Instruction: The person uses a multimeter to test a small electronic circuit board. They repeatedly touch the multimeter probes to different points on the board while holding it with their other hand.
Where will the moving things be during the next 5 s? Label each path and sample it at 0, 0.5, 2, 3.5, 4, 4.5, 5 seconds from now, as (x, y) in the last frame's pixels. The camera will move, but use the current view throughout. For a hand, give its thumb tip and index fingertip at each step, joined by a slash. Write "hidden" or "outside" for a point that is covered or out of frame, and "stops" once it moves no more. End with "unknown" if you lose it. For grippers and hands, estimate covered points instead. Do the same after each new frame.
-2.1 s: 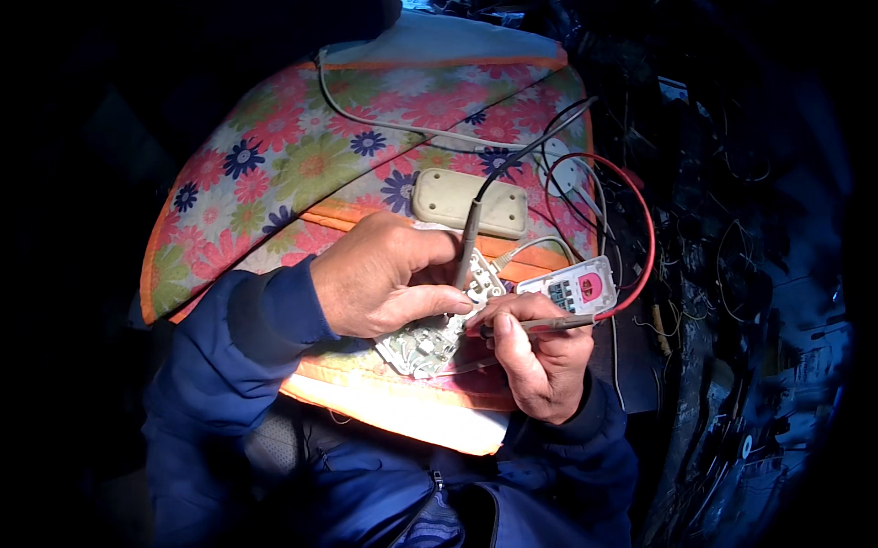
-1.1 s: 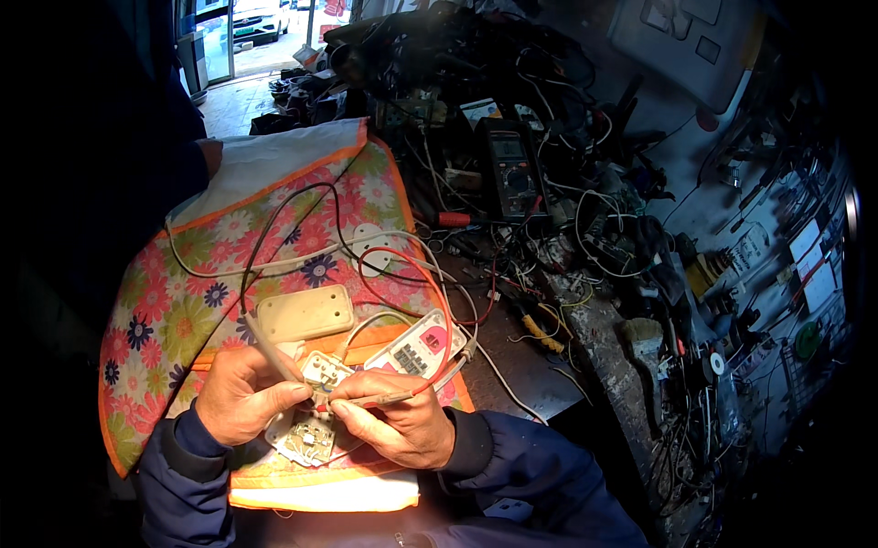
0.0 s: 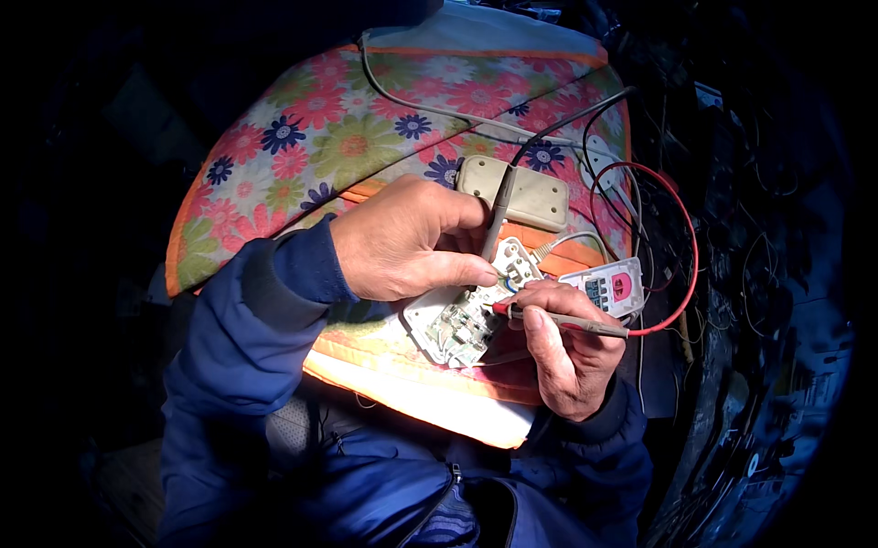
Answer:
grey multimeter probe with black lead: (499, 212) (502, 218) (470, 228) (492, 171) (490, 232) (489, 235) (522, 204)
red-tipped multimeter probe with red lead: (565, 321) (565, 319) (535, 320) (634, 300) (556, 362) (522, 378) (614, 311)
small green circuit board: (468, 322) (469, 321) (462, 320) (479, 312) (481, 309) (480, 311) (541, 258)
left hand: (482, 281)/(487, 261) (485, 283)/(487, 264) (465, 284)/(469, 267) (477, 222)/(481, 222) (467, 254)/(463, 252) (470, 258)/(461, 248) (507, 265)/(509, 233)
right hand: (522, 315)/(520, 309) (526, 313)/(519, 309) (500, 317)/(501, 314) (601, 273)/(597, 244) (497, 366)/(523, 336) (488, 364)/(500, 356) (573, 283)/(589, 261)

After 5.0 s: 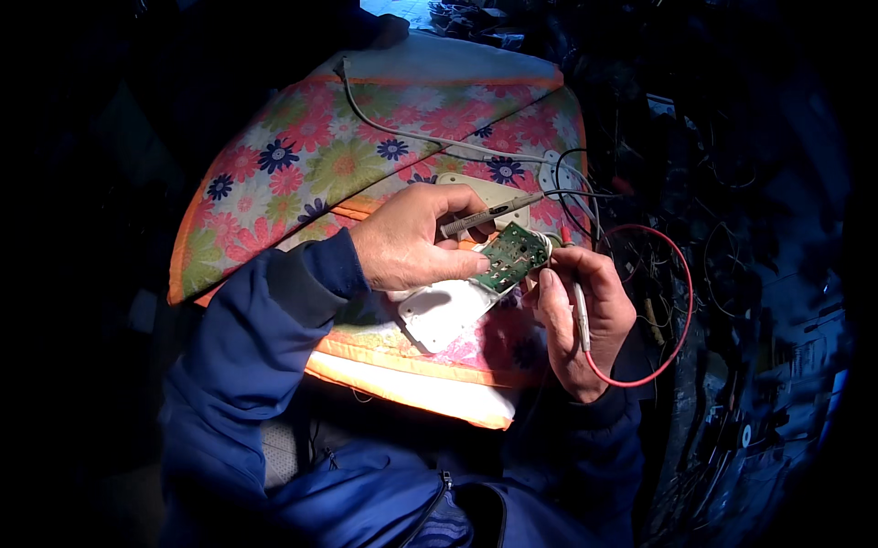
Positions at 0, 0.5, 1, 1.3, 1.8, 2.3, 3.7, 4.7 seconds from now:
grey multimeter probe with black lead: (490, 212) (491, 212) (482, 233) (482, 232) (484, 222) stops
red-tipped multimeter probe with red lead: (578, 296) (570, 260) (594, 296) (526, 354) (593, 282) (578, 251) (583, 269) (578, 270)
small green circuit board: (509, 258) (492, 256) (485, 270) stops
left hand: (480, 265)/(480, 239) (487, 243)/(485, 219) (475, 256)/(479, 227) (472, 253)/(475, 228) (480, 251)/(483, 229) (473, 255)/(471, 230) stops
right hand: (538, 275)/(551, 255) (538, 245)/(537, 228) (561, 283)/(565, 254) (483, 352)/(476, 325) (589, 268)/(547, 268) (600, 230)/(540, 225) (567, 251)/(540, 246) (562, 256)/(536, 253)

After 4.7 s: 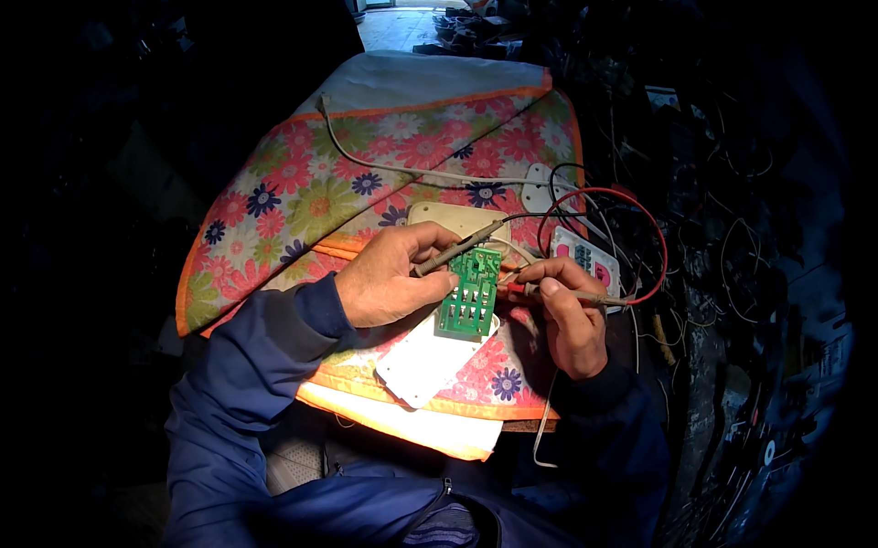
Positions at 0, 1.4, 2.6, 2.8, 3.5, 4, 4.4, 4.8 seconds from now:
grey multimeter probe with black lead: (458, 248) (459, 247) (448, 268) (427, 300) (376, 355) (387, 363) (394, 325) (381, 296)
red-tipped multimeter probe with red lead: (565, 293) (578, 301) (556, 316) (541, 341) (472, 413) (467, 408) (472, 379) (510, 380)
small green circuit board: (469, 293) (469, 291) (467, 304) (456, 326) (420, 370) (416, 367) (421, 336) (420, 330)
white controller casing base: (428, 358) (428, 358) (428, 358) (428, 358) (420, 334) (419, 339) (430, 314) (429, 310)
left hand: (455, 280)/(459, 255) (451, 281)/(463, 246) (440, 299)/(456, 276) (428, 327)/(446, 287) (377, 376)/(386, 352) (384, 376)/(390, 355) (388, 342)/(396, 317) (350, 327)/(375, 342)
right hand: (546, 280)/(519, 277) (556, 283)/(525, 279) (511, 313)/(526, 279) (500, 336)/(512, 311) (450, 419)/(453, 414) (445, 419)/(447, 409) (454, 385)/(444, 360) (481, 364)/(471, 333)

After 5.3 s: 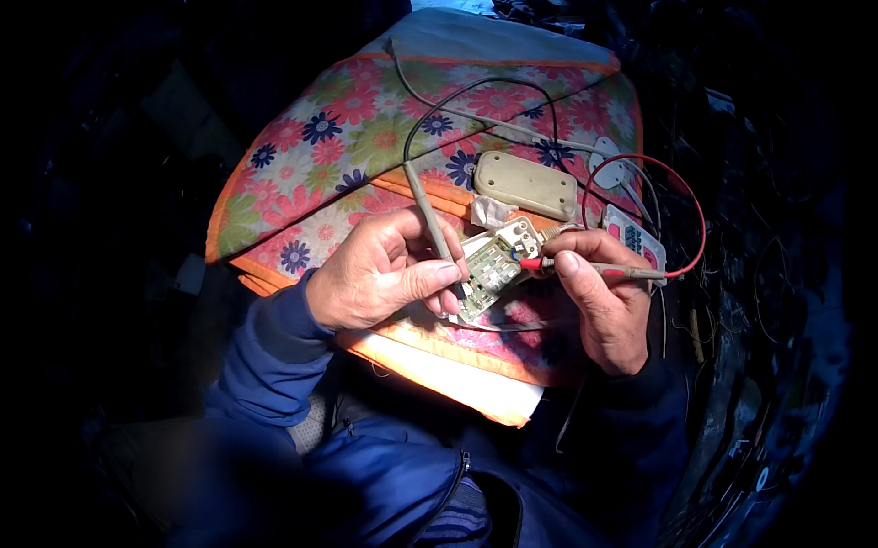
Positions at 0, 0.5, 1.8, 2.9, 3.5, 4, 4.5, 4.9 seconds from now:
grey multimeter probe with black lead: (431, 222) (433, 242) (419, 253) (446, 230) (448, 230) (443, 232) (420, 239) (419, 234)
red-tipped multimeter probe with red lead: (598, 270) (576, 299) (538, 300) (570, 308) (568, 309) (557, 314) (526, 312) (522, 312)
left hand: (448, 266)/(457, 254) (461, 295)/(465, 271) (446, 284)/(441, 273) (471, 278)/(472, 259) (475, 279)/(474, 260) (468, 280)/(469, 263) (452, 277)/(445, 263) (453, 277)/(443, 264)
right hand: (561, 256)/(543, 254) (531, 290)/(532, 293) (500, 295)/(504, 297) (524, 299)/(528, 309) (517, 305)/(523, 308) (507, 314)/(514, 312) (490, 311)/(496, 311) (487, 310)/(493, 308)

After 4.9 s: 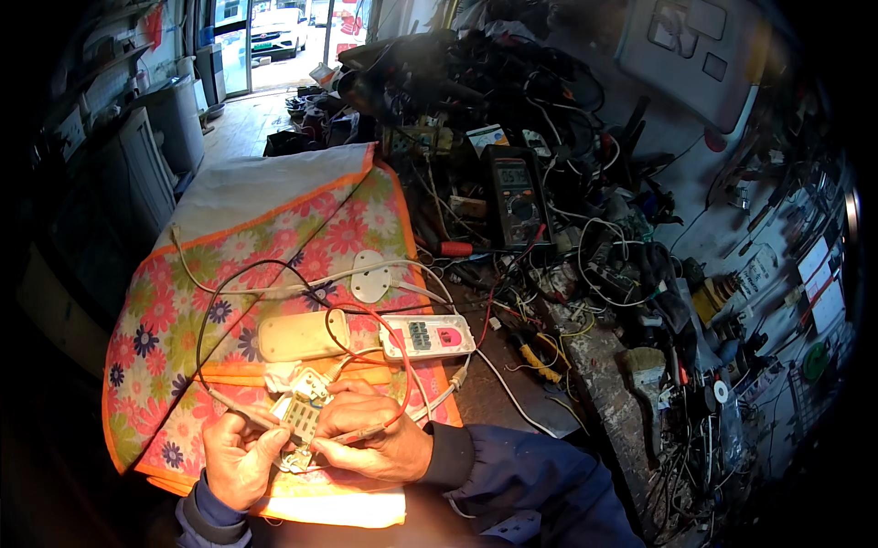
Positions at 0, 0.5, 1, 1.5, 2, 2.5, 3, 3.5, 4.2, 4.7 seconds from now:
grey multimeter probe with black lead: (243, 408) (243, 408) (261, 399) (231, 384) (235, 385) (241, 387) (228, 399) (222, 399) (241, 393) (241, 383)
red-tipped multimeter probe with red lead: (348, 437) (345, 436) (375, 428) (367, 418) (357, 416) (349, 418) (332, 433) (314, 432) (349, 424) (351, 422)
left hand: (284, 432)/(274, 423) (283, 432)/(276, 424) (296, 427)/(292, 416) (271, 410)/(261, 397) (269, 410)/(264, 404) (273, 414)/(267, 407) (263, 416)/(257, 418) (254, 412)/(247, 414) (271, 413)/(266, 413) (274, 408)/(266, 399)
right hand: (318, 448)/(325, 444) (319, 449)/(323, 446) (336, 442)/(338, 440) (330, 423)/(334, 420) (320, 418)/(323, 420) (313, 424)/(316, 424) (301, 436)/(302, 429) (291, 433)/(296, 429) (310, 432)/(311, 429) (316, 426)/(321, 426)

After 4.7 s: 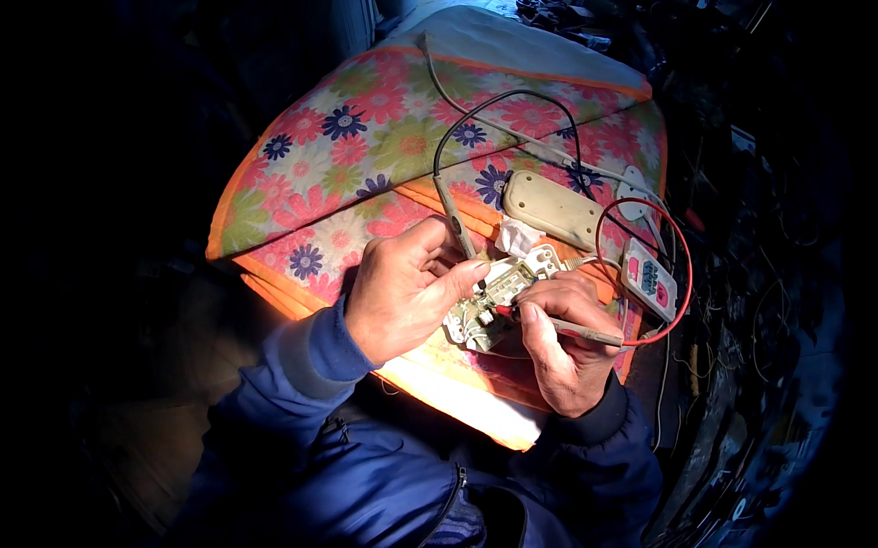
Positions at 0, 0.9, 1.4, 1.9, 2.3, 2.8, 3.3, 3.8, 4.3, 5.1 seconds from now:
grey multimeter probe with black lead: (456, 221) (440, 198) (439, 200) (445, 222) (425, 235) (430, 236) (399, 238) (400, 237) (417, 220) (429, 220)
red-tipped multimeter probe with red lead: (565, 326) (548, 331) (542, 334) (565, 351) (538, 348) (529, 353) (498, 353) (495, 353) (588, 356) (610, 320)
small green circuit board: (492, 300) (490, 307) (492, 306) (494, 307) (492, 296) (492, 296) (492, 296) (492, 296) (509, 310) (551, 271)
left hand: (481, 266)/(472, 251) (468, 244)/(459, 237) (467, 244)/(456, 241) (463, 271)/(457, 257) (454, 281)/(449, 264) (454, 281)/(449, 266) (434, 271)/(423, 266) (432, 269)/(419, 269) (443, 264)/(436, 261) (454, 273)/(450, 262)
right hand: (522, 310)/(529, 313) (482, 358)/(524, 302) (481, 357)/(520, 301) (531, 327)/(533, 292) (507, 337)/(506, 304) (494, 332)/(495, 313) (475, 333)/(478, 312) (471, 333)/(475, 313) (528, 345)/(544, 300) (569, 296)/(582, 264)

